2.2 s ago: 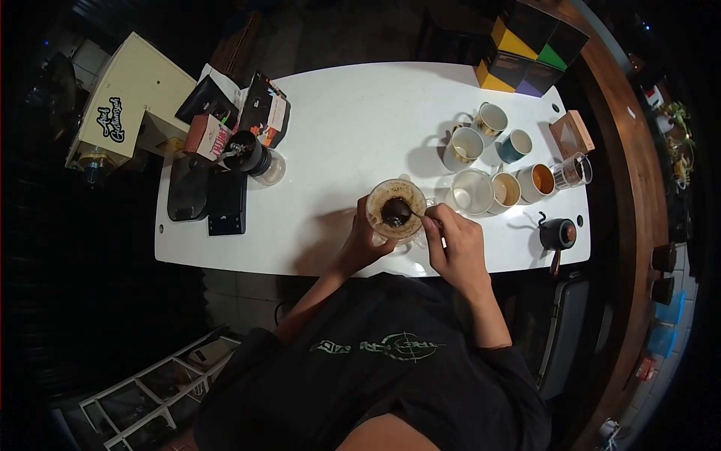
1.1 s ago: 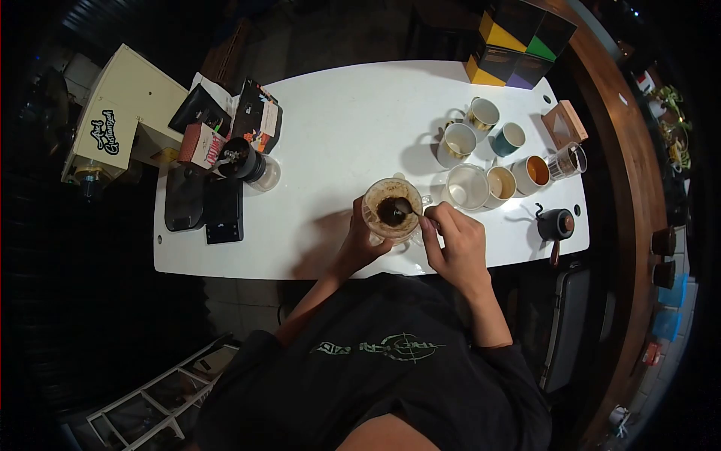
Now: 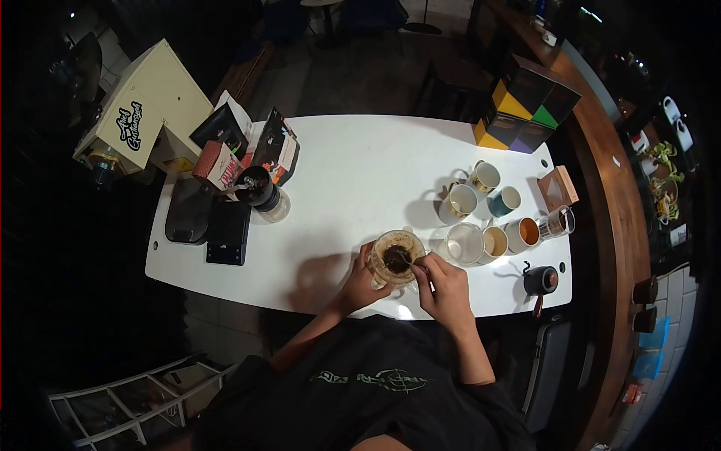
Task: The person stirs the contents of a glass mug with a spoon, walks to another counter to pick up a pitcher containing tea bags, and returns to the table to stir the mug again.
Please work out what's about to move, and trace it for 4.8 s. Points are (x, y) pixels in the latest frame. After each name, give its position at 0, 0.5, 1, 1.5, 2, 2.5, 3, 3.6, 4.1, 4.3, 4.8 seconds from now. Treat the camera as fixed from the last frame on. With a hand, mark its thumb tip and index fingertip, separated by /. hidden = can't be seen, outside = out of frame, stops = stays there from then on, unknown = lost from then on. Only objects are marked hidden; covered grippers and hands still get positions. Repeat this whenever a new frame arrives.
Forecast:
left hand: (395, 287)/(389, 249) (396, 286)/(390, 250) (396, 285)/(389, 250) (395, 286)/(389, 249) (394, 286)/(382, 246) (394, 288)/(382, 246) (307, 443)/outside (320, 426)/(299, 425) (343, 432)/(332, 431) (261, 379)/(279, 362) (304, 398)/(296, 407)

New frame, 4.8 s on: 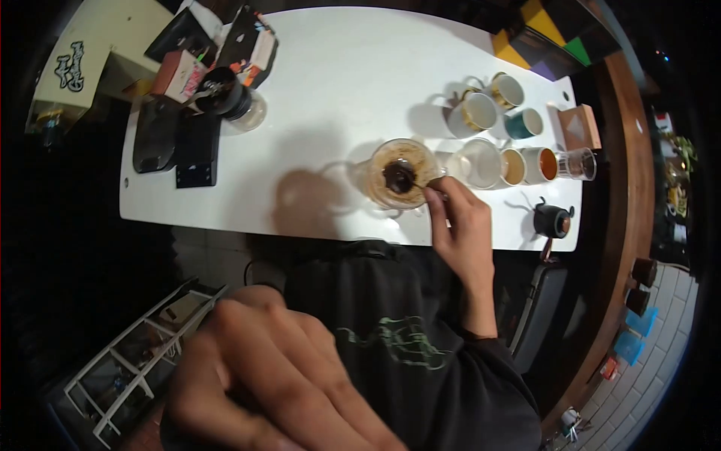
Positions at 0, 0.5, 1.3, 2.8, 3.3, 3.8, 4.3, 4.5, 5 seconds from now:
metal spoon: (418, 185) (432, 184) (428, 184) (422, 189) (422, 189) (430, 185) (430, 184) (435, 186) (431, 195)
left hand: (273, 445)/(267, 443) (290, 418)/(289, 407) (398, 208)/(382, 154) (393, 201)/(380, 163) (393, 200)/(383, 162) (394, 200)/(383, 159) (398, 201)/(384, 160) (389, 199)/(372, 157) (401, 199)/(388, 158)
right hand: (430, 195)/(432, 194) (444, 193)/(449, 196) (439, 187)/(442, 192) (428, 202)/(435, 199) (429, 196)/(431, 195) (443, 194)/(449, 196) (443, 187)/(447, 189) (446, 191)/(447, 188) (442, 206)/(441, 198)

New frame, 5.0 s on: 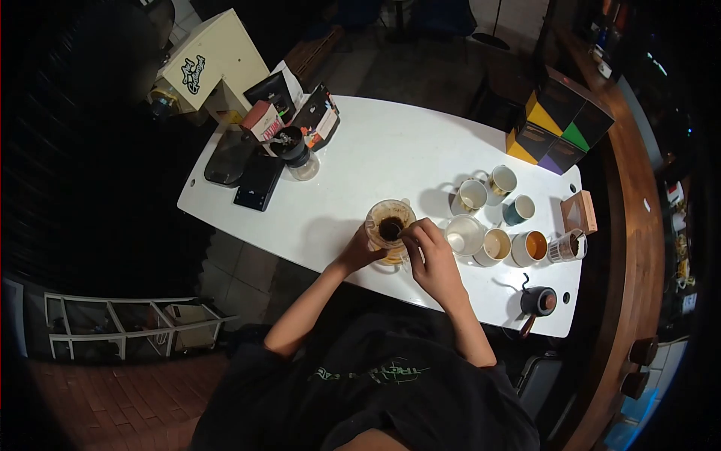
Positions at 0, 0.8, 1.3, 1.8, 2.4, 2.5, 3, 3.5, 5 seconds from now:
metal spoon: (400, 232) (392, 224) (395, 221) (396, 218) (399, 220) (402, 222) (400, 219) (396, 221) (396, 225)
right hand: (407, 243)/(406, 236) (404, 226)/(402, 224) (405, 225)/(403, 223) (405, 225)/(405, 222) (408, 229)/(407, 222) (410, 227)/(408, 222) (410, 224)/(409, 220) (406, 229)/(405, 225) (404, 233)/(403, 229)

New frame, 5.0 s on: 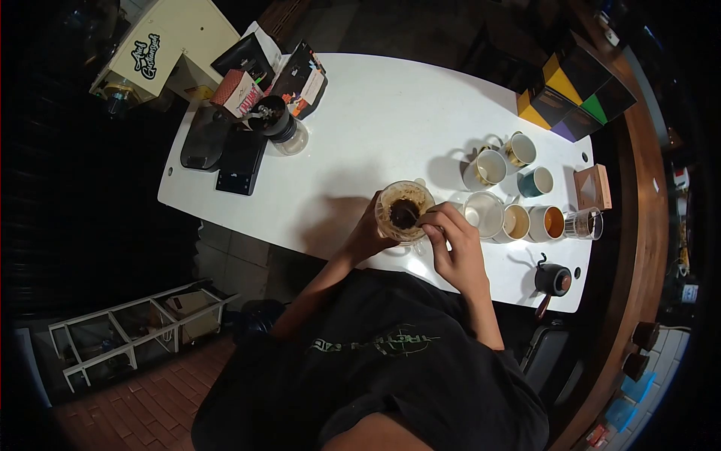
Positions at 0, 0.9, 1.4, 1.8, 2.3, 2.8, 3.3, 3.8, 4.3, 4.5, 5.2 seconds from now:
right hand: (425, 228)/(424, 224) (435, 213)/(432, 215) (428, 225)/(425, 224) (428, 224)/(426, 221) (445, 211)/(438, 216) (426, 233)/(422, 228) (429, 219)/(426, 218) (434, 228)/(430, 223) (427, 226)/(424, 225) (434, 224)/(431, 220) (433, 218)/(429, 219)

